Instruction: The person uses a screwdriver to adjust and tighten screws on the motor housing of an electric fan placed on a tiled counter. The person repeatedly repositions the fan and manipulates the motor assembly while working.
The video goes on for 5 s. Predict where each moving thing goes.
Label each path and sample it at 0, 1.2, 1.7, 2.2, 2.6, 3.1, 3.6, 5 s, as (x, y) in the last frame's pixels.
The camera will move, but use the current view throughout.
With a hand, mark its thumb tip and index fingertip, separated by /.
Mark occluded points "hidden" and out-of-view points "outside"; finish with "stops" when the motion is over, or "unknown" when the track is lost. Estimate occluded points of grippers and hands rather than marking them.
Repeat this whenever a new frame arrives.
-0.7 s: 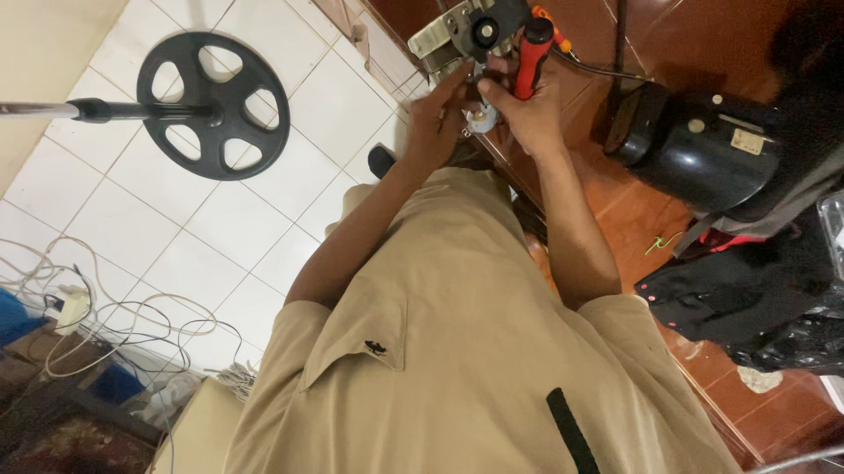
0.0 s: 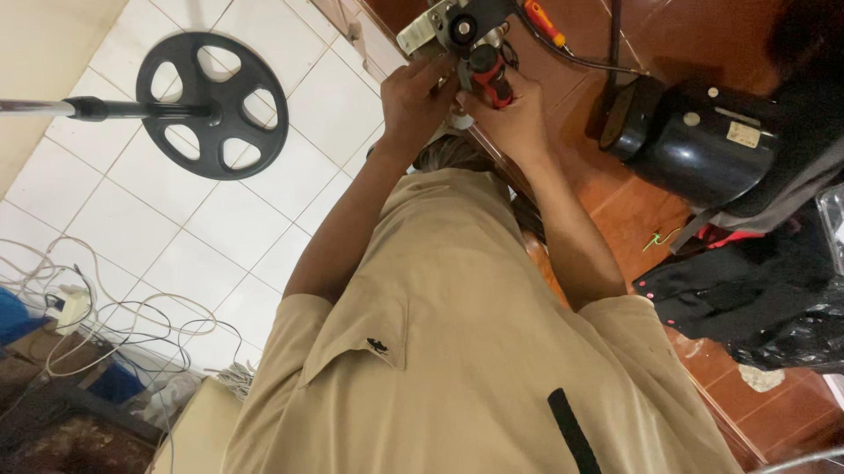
red and black screwdriver: (492, 79) (466, 74) (458, 82) (465, 64) (468, 47) outside (493, 70) outside
fan motor assembly: (456, 29) (432, 18) (417, 33) (420, 25) (419, 19) (418, 22) (427, 24) (420, 31)
left hand: (455, 75)/(452, 58) (435, 65)/(431, 51) (428, 74)/(424, 68) (428, 69)/(424, 59) (424, 66)/(422, 52) (424, 64)/(419, 53) (430, 63)/(424, 54) (435, 77)/(430, 68)
right hand: (463, 97)/(470, 83) (473, 97)/(452, 45) (474, 94)/(445, 58) (490, 64)/(462, 38) (494, 40)/(453, 17) outside (467, 83)/(477, 59) outside

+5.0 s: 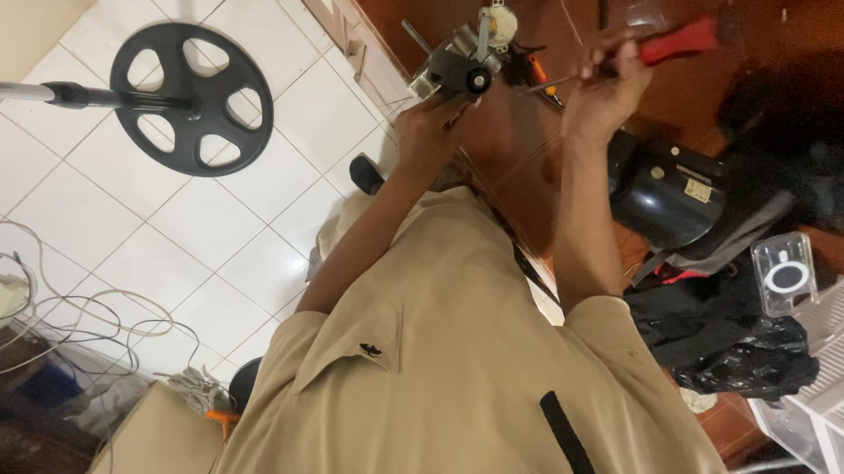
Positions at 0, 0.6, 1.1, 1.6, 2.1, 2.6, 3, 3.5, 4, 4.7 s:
red and black screwdriver: (646, 51) (632, 75) (631, 79) (615, 94) (616, 90) (632, 91) (638, 89) (622, 74) (524, 74) (518, 78)
fan motor assembly: (462, 66) (466, 67) (467, 69) (466, 67) (465, 69) (466, 67) (466, 65) (473, 52) (462, 66) (463, 64)
right hand: (620, 45)/(615, 39) (618, 74)/(601, 74) (611, 78)/(597, 77) (591, 91)/(582, 87) (598, 89)/(590, 83) (628, 86)/(607, 84) (647, 83)/(619, 81) (614, 49)/(600, 70) (492, 69)/(502, 60) (486, 79)/(499, 61)

